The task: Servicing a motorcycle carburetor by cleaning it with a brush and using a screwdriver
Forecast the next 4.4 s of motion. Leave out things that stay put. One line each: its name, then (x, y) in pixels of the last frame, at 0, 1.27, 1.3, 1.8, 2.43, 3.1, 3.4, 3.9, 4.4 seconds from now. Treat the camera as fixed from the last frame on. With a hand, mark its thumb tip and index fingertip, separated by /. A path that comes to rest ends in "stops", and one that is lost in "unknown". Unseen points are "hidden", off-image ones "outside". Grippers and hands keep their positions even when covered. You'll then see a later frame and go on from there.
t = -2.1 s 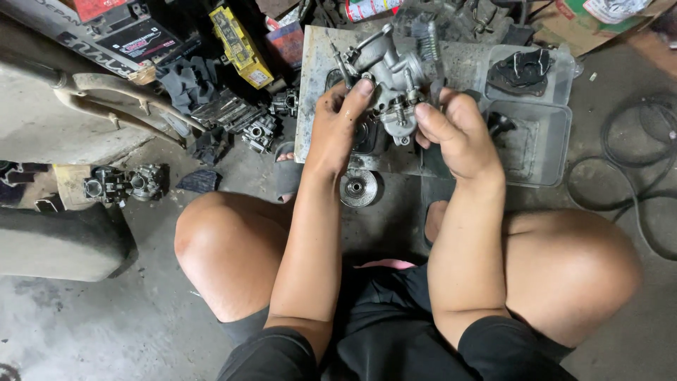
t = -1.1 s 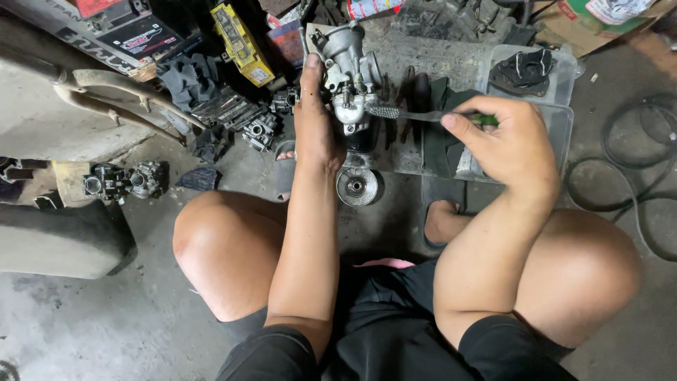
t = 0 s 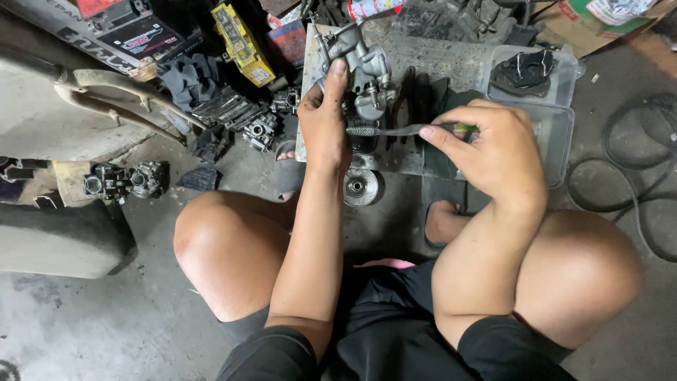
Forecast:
silver metal carburetor: (358, 70) (354, 64) (354, 64) (353, 65) (354, 68) (351, 70) (350, 69) (391, 92) (402, 77)
gray and green toothbrush: (410, 130) (431, 116) (431, 116) (417, 124) (405, 122) (401, 118) (414, 109) (407, 76) (463, 65)
left hand: (337, 70)/(350, 77) (341, 74)/(322, 75) (341, 74)/(321, 76) (341, 74)/(320, 80) (339, 71)/(326, 82) (334, 66)/(322, 91) (329, 67)/(317, 90) (364, 76)/(373, 94) (351, 73)/(354, 62)
right hand: (426, 134)/(438, 126) (453, 123)/(466, 121) (453, 125)/(466, 122) (436, 130)/(450, 124) (416, 126)/(431, 117) (412, 124)/(429, 116) (433, 124)/(442, 122) (406, 99)/(426, 90) (442, 80)/(439, 87)

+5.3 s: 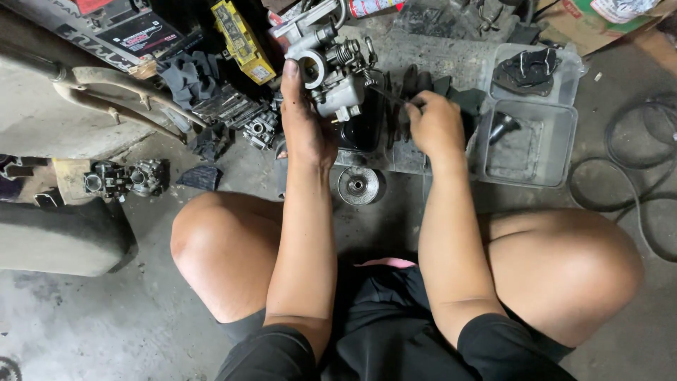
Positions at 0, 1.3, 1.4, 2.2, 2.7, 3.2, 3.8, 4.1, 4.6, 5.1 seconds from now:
silver metal carburetor: (330, 70) (330, 76) (336, 76) (351, 80) (356, 80) (360, 81) (361, 84) (362, 84) (354, 82) (367, 86)
gray and green toothbrush: (400, 101) (441, 83) (425, 93) (437, 98) (418, 109) (435, 116) (437, 103) (438, 105) (447, 103) (447, 98)
left hand: (287, 70)/(319, 56) (295, 69)/(322, 72) (305, 70)/(326, 75) (325, 69)/(339, 82) (333, 70)/(346, 83) (337, 70)/(347, 82) (338, 71)/(348, 89) (340, 71)/(349, 86) (325, 69)/(344, 82) (345, 72)/(358, 96)
right hand: (412, 109)/(414, 107) (456, 85)/(465, 88) (436, 93)/(451, 93) (456, 102)/(474, 98) (435, 111)/(451, 105) (453, 116)/(469, 106) (455, 106)/(473, 99) (459, 108)/(477, 104) (470, 106)/(490, 104) (465, 103)/(486, 99)

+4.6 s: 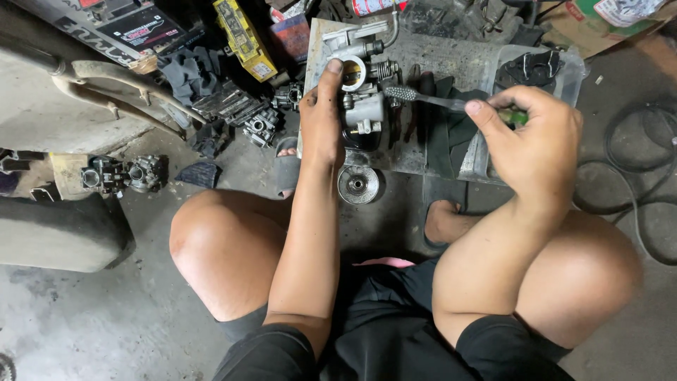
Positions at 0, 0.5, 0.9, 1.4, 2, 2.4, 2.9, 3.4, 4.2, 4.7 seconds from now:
silver metal carburetor: (360, 80) (372, 85) (374, 85) (376, 87) (368, 84) (374, 84) (371, 85) (383, 88) (398, 94) (383, 101)
gray and green toothbrush: (453, 104) (452, 99) (453, 103) (463, 105) (469, 91) (453, 105) (448, 104) (467, 66) (451, 55) (430, 55)
left hand: (331, 68)/(349, 81) (351, 70)/(362, 95) (352, 69)/(368, 94) (358, 71)/(365, 100) (342, 67)/(361, 88) (349, 68)/(368, 91) (343, 66)/(363, 73) (363, 73)/(369, 93) (378, 84)/(385, 100) (369, 82)/(378, 87)
right hand: (475, 108)/(495, 106) (471, 105)/(492, 101) (472, 108)/(492, 100) (481, 109)/(507, 103) (491, 100)/(512, 100) (474, 112)/(493, 106) (466, 110)/(485, 106) (449, 91)/(465, 91) (428, 86)/(430, 67) (414, 97)/(412, 74)

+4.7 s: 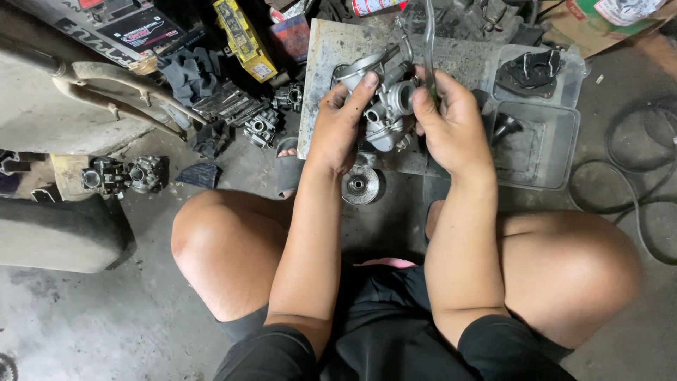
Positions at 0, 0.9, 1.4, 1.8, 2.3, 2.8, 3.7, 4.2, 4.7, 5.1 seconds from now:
silver metal carburetor: (383, 99) (345, 84) (350, 81) (352, 82) (349, 83) (349, 81) (347, 80) (348, 78) (342, 80) (339, 80)
gray and green toothbrush: (429, 53) (428, 109) (436, 105) (427, 108) (440, 105) (435, 111) (416, 123) (415, 115) (438, 113) (442, 120)
left hand: (369, 81)/(378, 86) (339, 73)/(334, 72) (345, 70)/(341, 76) (348, 74)/(340, 74) (338, 70)/(340, 76) (334, 65)/(339, 77) (336, 66)/(323, 82) (333, 61)/(330, 80) (320, 62)/(330, 73) (307, 64)/(325, 64)
right hand: (414, 96)/(412, 73) (453, 121)/(458, 113) (458, 117)/(461, 111) (450, 121)/(452, 116) (466, 118)/(467, 111) (460, 122)/(463, 111) (441, 129)/(446, 119) (441, 122)/(446, 108) (464, 123)/(466, 111) (471, 128)/(471, 124)

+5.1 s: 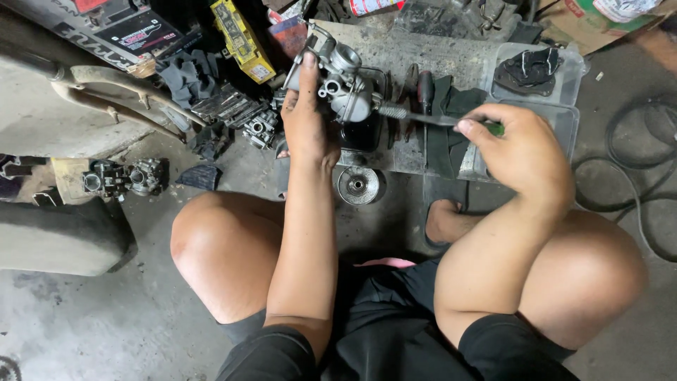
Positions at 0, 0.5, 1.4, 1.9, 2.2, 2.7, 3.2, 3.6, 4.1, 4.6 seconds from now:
silver metal carburetor: (336, 80) (328, 80) (327, 82) (331, 81) (348, 94) (378, 103) (384, 109) (387, 110) (399, 108) (410, 111)
gray and green toothbrush: (440, 121) (463, 76) (422, 81) (411, 109) (404, 129) (390, 167) stops
left hand: (304, 64)/(323, 64) (280, 63)/(323, 50) (279, 65)/(328, 50) (282, 63)/(329, 49) (308, 73)/(341, 65) (386, 103)/(369, 86) (382, 105)/(374, 82) (389, 110)/(378, 87) (429, 152)/(403, 97) (435, 147)/(413, 99)
right hand: (469, 129)/(469, 124) (476, 99)/(482, 112) (432, 114)/(431, 108) (387, 139)/(390, 123) (386, 139)/(396, 124) (433, 90)/(418, 84) (416, 124)/(426, 114) (458, 100)/(454, 80) (441, 110)/(439, 96) (444, 104)/(448, 86)

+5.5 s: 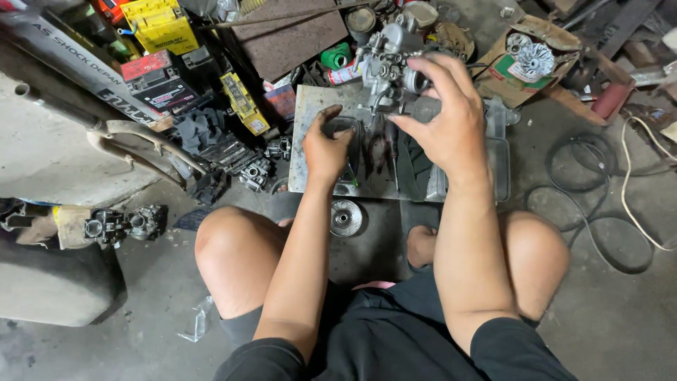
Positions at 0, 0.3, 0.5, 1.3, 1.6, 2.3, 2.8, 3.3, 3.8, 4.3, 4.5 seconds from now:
silver metal carburetor: (389, 66) (393, 48) (396, 45) (414, 79) (398, 110) (381, 131) (383, 132) (388, 130) (372, 130) (343, 143) (339, 137)
left hand: (347, 135)/(338, 109) (344, 130)/(340, 121) (345, 120)/(341, 138) (343, 125)/(336, 120) (342, 133)/(336, 130) (346, 139)/(342, 136) (347, 141)/(342, 139) (350, 140)/(346, 137) (394, 152)/(358, 102) (325, 119)/(341, 124) (316, 108)/(341, 119)
right hand: (395, 121)/(409, 62) (396, 106)/(407, 60) (401, 100)/(411, 60) (426, 85)/(429, 85) (417, 105)/(413, 114) (399, 120)/(399, 137) (397, 119)/(402, 134) (399, 131)/(398, 133) (388, 123)/(389, 141) (392, 161)/(399, 159) (398, 162)/(400, 163)

